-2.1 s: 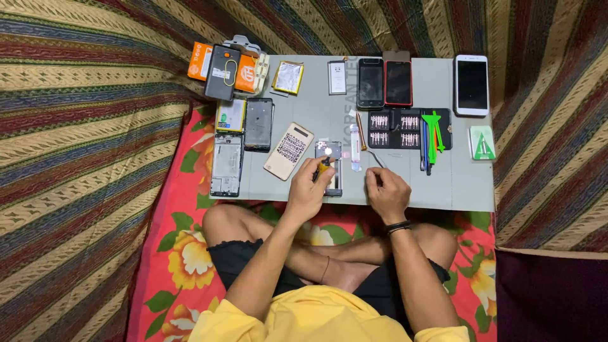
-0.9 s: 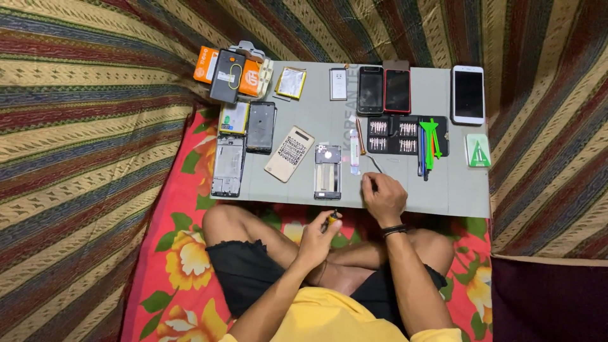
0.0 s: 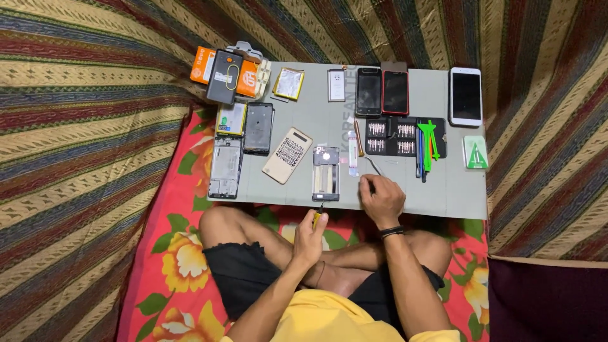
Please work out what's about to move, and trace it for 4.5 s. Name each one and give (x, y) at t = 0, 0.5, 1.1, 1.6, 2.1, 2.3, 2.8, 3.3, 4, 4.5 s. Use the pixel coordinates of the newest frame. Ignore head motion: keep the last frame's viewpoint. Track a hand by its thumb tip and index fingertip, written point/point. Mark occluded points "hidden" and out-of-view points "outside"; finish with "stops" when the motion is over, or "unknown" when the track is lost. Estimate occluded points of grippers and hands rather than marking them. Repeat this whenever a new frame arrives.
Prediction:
yellow glue tube: (316, 219) (303, 217) (302, 210) (340, 204) (344, 220) (343, 229) (336, 228) (326, 220) (324, 227) (327, 229)
left hand: (325, 215)/(323, 227) (312, 214)/(312, 223) (311, 207)/(313, 211) (355, 207)/(354, 200) (341, 218)/(343, 210) (326, 218)/(331, 216) (315, 209)/(318, 215) (314, 209)/(316, 216) (295, 200)/(296, 212) (303, 202)/(303, 214)
right hand: (364, 178)/(365, 180) (363, 177)/(365, 179) (365, 181)/(364, 181) (347, 219)/(344, 210) (342, 229)/(340, 222) (341, 241)/(340, 232) (337, 241)/(336, 231) (327, 232)/(323, 223) (326, 239)/(323, 230) (331, 242)/(326, 234)

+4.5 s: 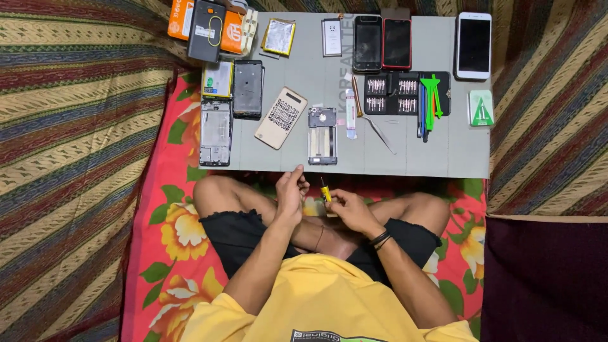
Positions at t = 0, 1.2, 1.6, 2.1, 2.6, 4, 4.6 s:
yellow glue tube: (326, 194) (326, 188) (319, 190) (348, 166) (337, 160) (303, 152) (354, 165)
left hand: (300, 166)/(300, 179) (302, 167)/(299, 179) (302, 167)/(300, 180) (320, 182)/(324, 189) (343, 162)/(340, 156) (308, 149)/(310, 144) (365, 165)/(372, 156)
right hand: (329, 207)/(325, 199) (323, 200)/(323, 195) (316, 203)/(313, 196) (346, 176)/(335, 159) (337, 172)/(340, 157) (353, 120)/(353, 111) (415, 154)/(416, 141)

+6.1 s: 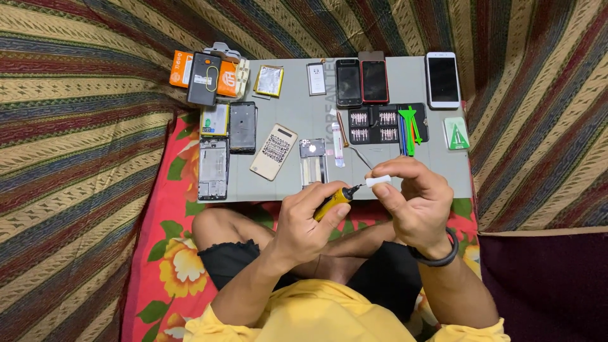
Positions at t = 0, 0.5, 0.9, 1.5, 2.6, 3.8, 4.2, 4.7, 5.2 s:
yellow glue tube: (332, 203) (332, 204) (332, 204) (332, 205) (336, 202) (334, 205) (332, 207) (331, 235) (338, 251)
small white glue cap: (378, 181) (380, 181) (379, 181) (381, 182) (361, 192) (353, 204) (351, 207) hidden hidden
left hand: (347, 203)/(351, 188) (350, 205)/(352, 189) (349, 205)/(352, 190) (349, 205)/(352, 190) (351, 205)/(353, 187) (343, 213)/(347, 198) (336, 214)/(334, 198) (327, 244)/(322, 238) (343, 259)/(333, 252)
right hand: (372, 184)/(372, 172) (376, 185)/(375, 171) (375, 185)/(374, 171) (378, 185)/(376, 172) (367, 184)/(366, 191) (355, 198)/(359, 211) (355, 202)/(361, 222) (348, 228)/(355, 239) (345, 241)/(352, 250)

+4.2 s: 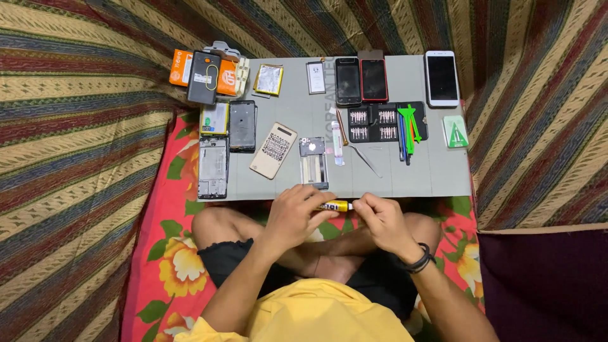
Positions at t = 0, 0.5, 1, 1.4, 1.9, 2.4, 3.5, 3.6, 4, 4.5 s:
yellow glue tube: (333, 206) (331, 234) (338, 250) (332, 250) (337, 234) (337, 224) (341, 222) (343, 221) (340, 228) (337, 218)
left hand: (336, 213)/(335, 197) (327, 243)/(322, 237) (343, 258)/(333, 251) (337, 257)/(326, 249) (334, 242)/(319, 245) (331, 236)/(324, 234) (332, 239)/(327, 239) (333, 239)/(327, 239) (332, 240)/(329, 238) (328, 235)/(322, 236)
right hand: (355, 201)/(361, 221) (348, 227)/(355, 239) (345, 240)/(352, 249) (342, 246)/(350, 253) (351, 223)/(358, 233) (342, 231)/(341, 224) (347, 227)/(345, 224) (349, 227)/(345, 224) (347, 224)/(343, 226) (338, 222)/(336, 224)

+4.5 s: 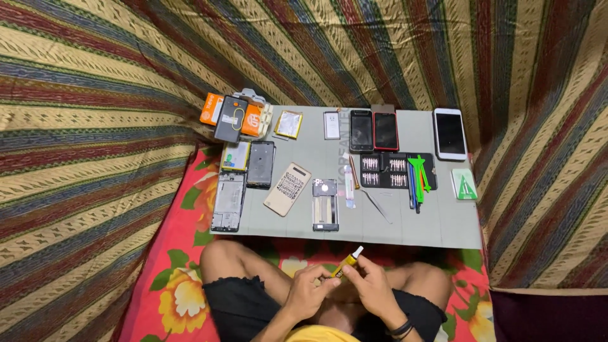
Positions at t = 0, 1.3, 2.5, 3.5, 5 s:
yellow glue tube: (346, 265) (379, 245) (433, 179) (428, 174) (428, 174)
small white glue cap: (358, 251) (397, 234) (431, 161) stops
left hand: (336, 283)/(330, 283) (320, 265)/(317, 267) (299, 245)/(294, 235) (288, 219)/(271, 202) (297, 219)/(271, 208)
right hand: (347, 269)/(344, 271) (379, 254)/(378, 244) (433, 192)/(441, 187) (432, 192)/(434, 189) (433, 192)/(435, 189)

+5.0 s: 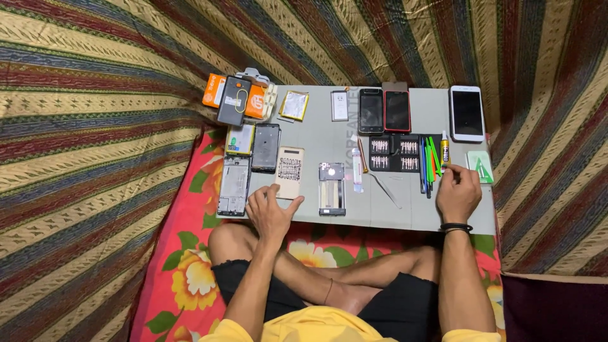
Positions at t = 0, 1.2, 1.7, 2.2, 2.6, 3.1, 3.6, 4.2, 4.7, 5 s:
gold phone back cover with QR code: (289, 173) (298, 155) stops
left hand: (305, 199)/(278, 188) (289, 182)/(285, 170) (284, 182)/(283, 173) (263, 175)/(263, 169) (262, 171)/(261, 170) (264, 173)/(262, 169) (263, 174)/(262, 170) (257, 173)/(259, 169) stops

